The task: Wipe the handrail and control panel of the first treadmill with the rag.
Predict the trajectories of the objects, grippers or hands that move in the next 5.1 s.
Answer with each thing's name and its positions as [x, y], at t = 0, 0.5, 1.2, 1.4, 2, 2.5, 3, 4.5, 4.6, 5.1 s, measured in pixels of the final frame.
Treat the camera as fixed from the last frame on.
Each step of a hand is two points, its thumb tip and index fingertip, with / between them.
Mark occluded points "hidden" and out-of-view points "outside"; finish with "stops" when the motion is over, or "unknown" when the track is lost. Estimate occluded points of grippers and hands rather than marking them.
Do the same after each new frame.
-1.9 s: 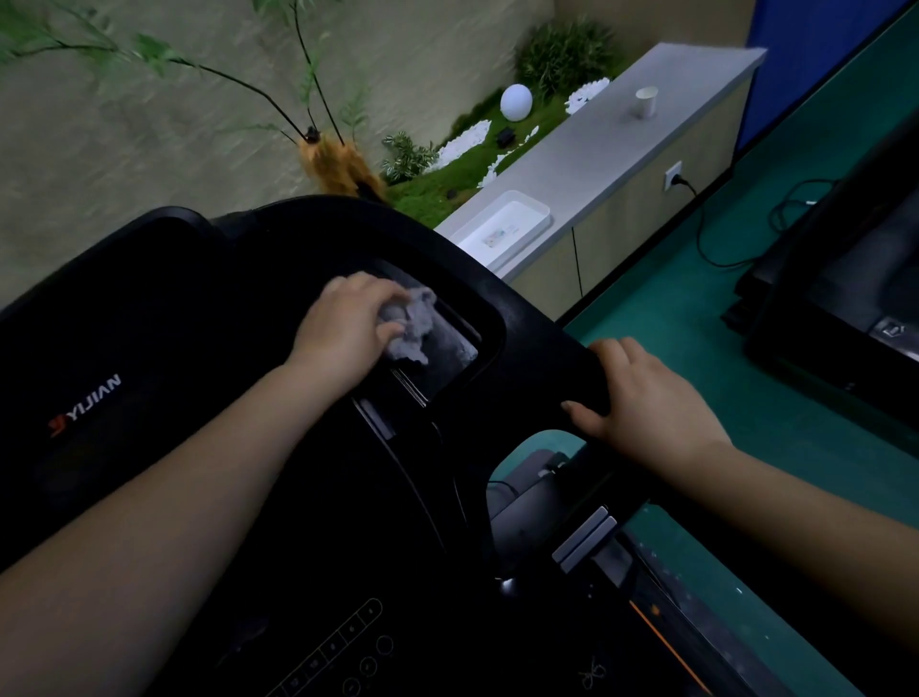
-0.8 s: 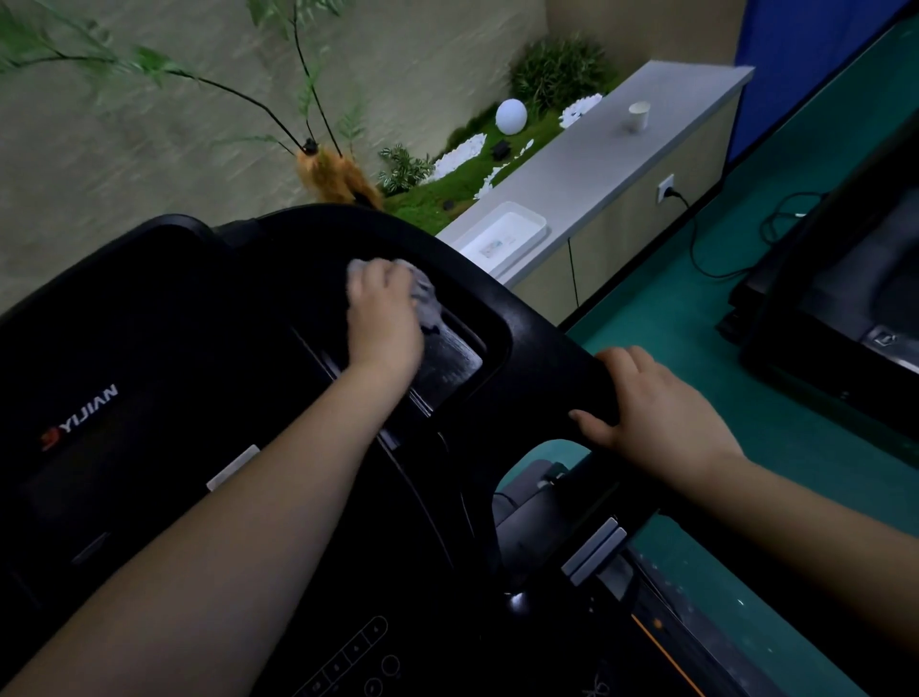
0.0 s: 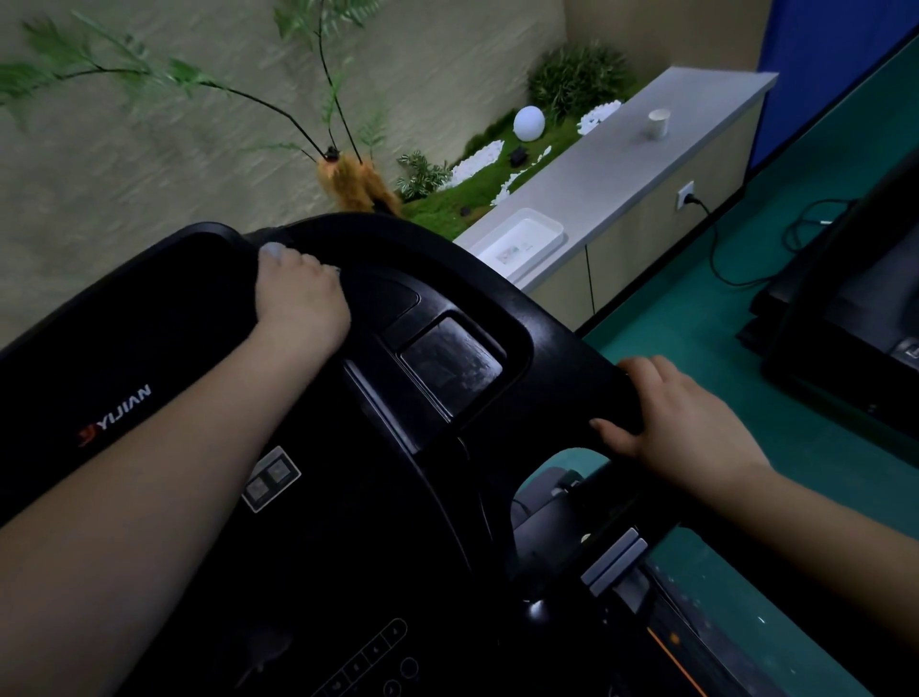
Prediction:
grey rag: [274, 253] [447, 428] [494, 580] [509, 599] [581, 569] outside outside [364, 583] [340, 623] outside
left hand: [340, 291]/[319, 266] [436, 400]/[439, 410] [485, 596]/[491, 565] [524, 663]/[514, 590] [595, 653]/[594, 567] outside outside [394, 609]/[372, 551] [369, 652]/[345, 593] outside
right hand: [590, 420]/[616, 371] [591, 419]/[617, 366] [597, 426]/[621, 370] [648, 463]/[657, 391] [668, 476]/[680, 411] [577, 598]/[559, 551] [498, 609]/[542, 579] [463, 625]/[537, 580] [464, 628]/[537, 579] [420, 679]/[398, 611]

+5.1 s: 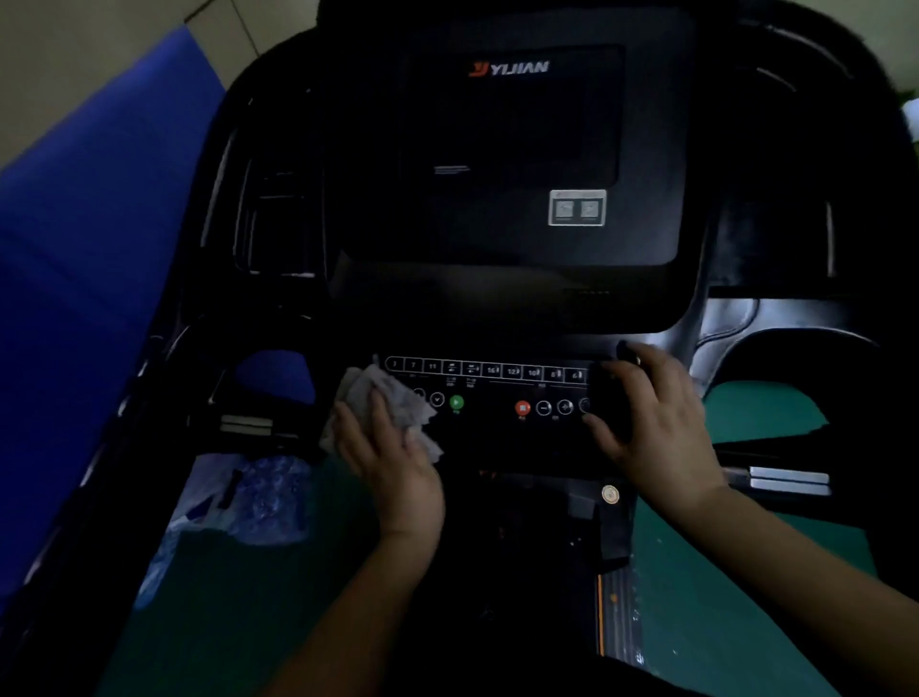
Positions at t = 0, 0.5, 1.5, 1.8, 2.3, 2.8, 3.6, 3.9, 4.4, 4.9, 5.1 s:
grey rag: [382, 405] [325, 417] [262, 435] [269, 423] [285, 408] [174, 291] [287, 286] [220, 269] [288, 320] [299, 325] [297, 333]
left hand: [406, 428]/[375, 393] [346, 431]/[323, 406] [268, 442]/[240, 438] [304, 434]/[284, 404] [298, 423]/[306, 395] [178, 299]/[168, 274] [307, 319]/[311, 276] [233, 290]/[231, 258] [291, 336]/[285, 322] [318, 344]/[315, 329] [284, 374]/[300, 337]
right hand: [591, 418]/[612, 369] [553, 394]/[564, 336] [527, 391]/[521, 341] [457, 354]/[455, 309] [430, 331]/[442, 299] stops

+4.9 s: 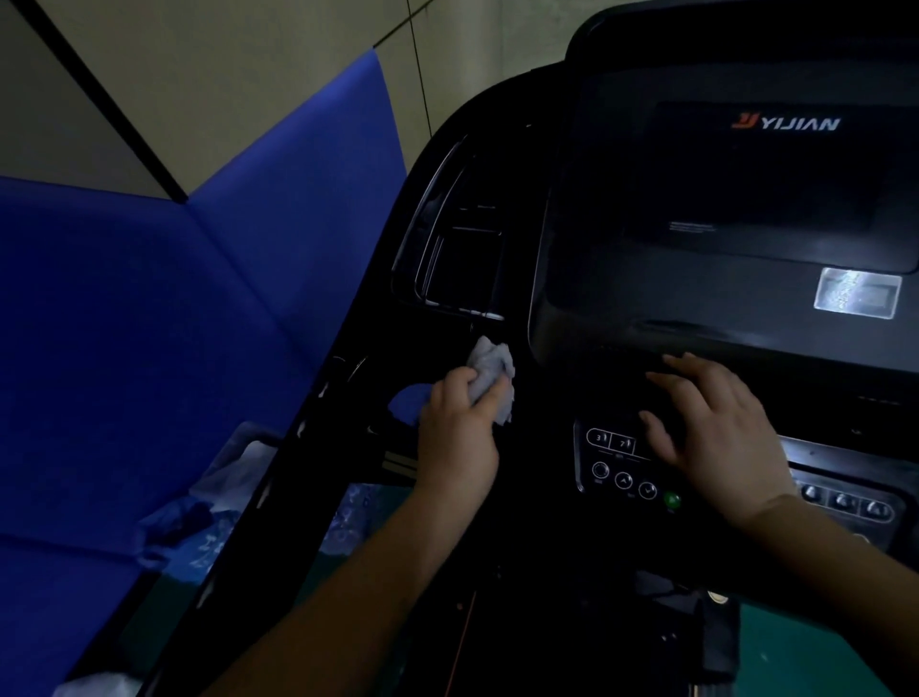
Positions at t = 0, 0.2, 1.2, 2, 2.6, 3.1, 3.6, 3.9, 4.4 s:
grey rag: [491, 374] [480, 380] [489, 366] [483, 374] [456, 325] [440, 267] [501, 305] [460, 296] [456, 293]
left hand: [512, 399]/[505, 380] [462, 422]/[481, 383] [485, 412]/[502, 363] [504, 379]/[487, 388] [436, 365]/[454, 313] [431, 283]/[433, 249] [492, 305]/[508, 298] [448, 294]/[456, 295] [450, 296]/[460, 270]
right hand: [649, 409]/[659, 377] [649, 408]/[659, 376] [648, 408]/[659, 376] [647, 412]/[655, 381] [623, 381]/[636, 360] stops

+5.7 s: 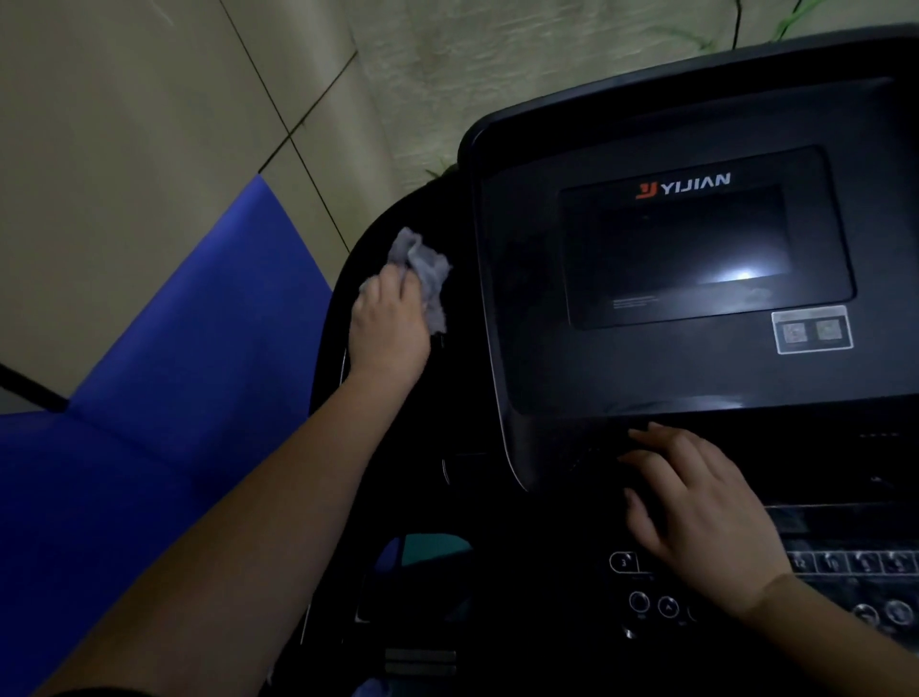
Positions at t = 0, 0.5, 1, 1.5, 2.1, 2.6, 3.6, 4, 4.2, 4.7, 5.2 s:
grey rag: [419, 272] [378, 247] [436, 197] [340, 341] [306, 547] [301, 567] outside outside outside [422, 652] [430, 627]
left hand: [417, 304]/[408, 282] [386, 282]/[360, 239] [431, 228]/[424, 173] [357, 362]/[316, 320] [310, 572]/[279, 538] [306, 589]/[251, 548] outside outside outside [459, 659]/[448, 609] [426, 623]/[417, 619]
right hand: [631, 490]/[628, 463] [630, 490]/[627, 467] [629, 492]/[627, 465] [631, 489]/[630, 464] [634, 491]/[634, 460] [634, 490]/[634, 457] [639, 496]/[648, 466] [640, 500]/[645, 465] [639, 495]/[644, 465] [634, 492]/[634, 459] [633, 492]/[630, 461]

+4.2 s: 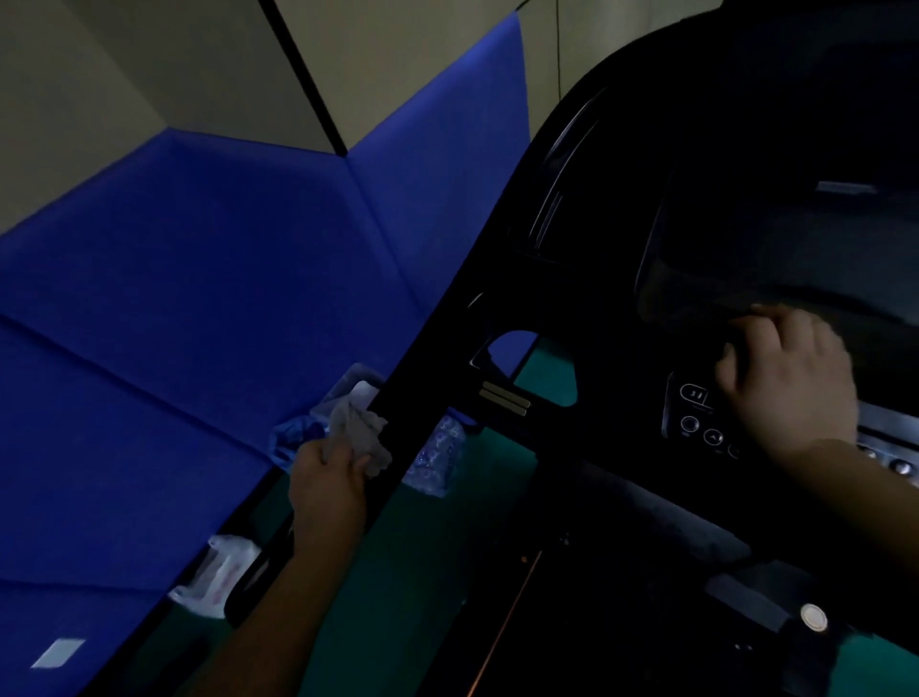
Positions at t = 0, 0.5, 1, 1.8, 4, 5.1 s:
grey rag: [356, 435] [509, 389] [517, 391] [523, 386] [344, 468] [340, 483]
left hand: [352, 459]/[345, 460] [534, 397]/[535, 382] [517, 381]/[509, 386] [506, 392]/[521, 379] [345, 476]/[325, 448] [346, 492]/[322, 446]
right hand: [738, 345]/[758, 333] [735, 345]/[752, 326] [734, 347]/[747, 329] [733, 346]/[746, 328] [627, 414]/[623, 381] [554, 445]/[546, 393]

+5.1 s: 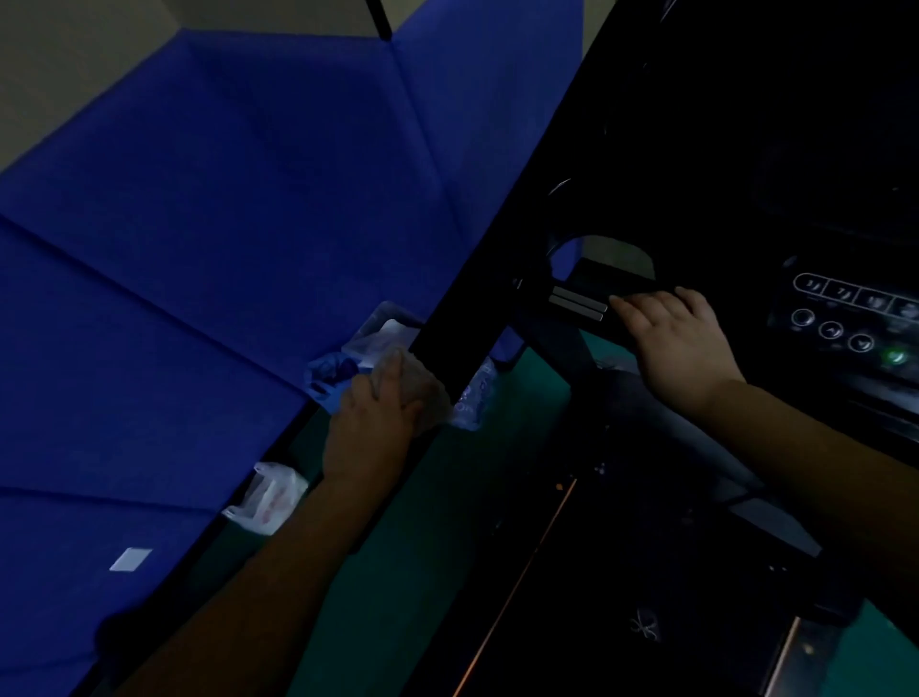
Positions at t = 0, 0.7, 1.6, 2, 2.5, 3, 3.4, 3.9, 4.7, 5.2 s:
grey rag: [411, 388] [322, 499] [415, 527] [385, 480] [383, 484] [422, 439] [444, 405] [475, 375] [490, 318] [377, 489]
left hand: [417, 396]/[390, 351] [316, 501]/[326, 482] [346, 497]/[343, 470] [335, 518]/[339, 478] [330, 533]/[337, 468] [337, 516]/[354, 411] [349, 500]/[372, 403] [356, 500]/[374, 404] [348, 504]/[374, 401] [318, 506]/[353, 426]
right hand: [631, 353]/[624, 298] [497, 531]/[482, 502] [428, 505]/[414, 488] [389, 484]/[395, 460] [395, 483]/[400, 454] [429, 448]/[435, 420] [451, 412]/[456, 383] [477, 386]/[484, 365] [491, 332]/[505, 310] [374, 504]/[389, 471]

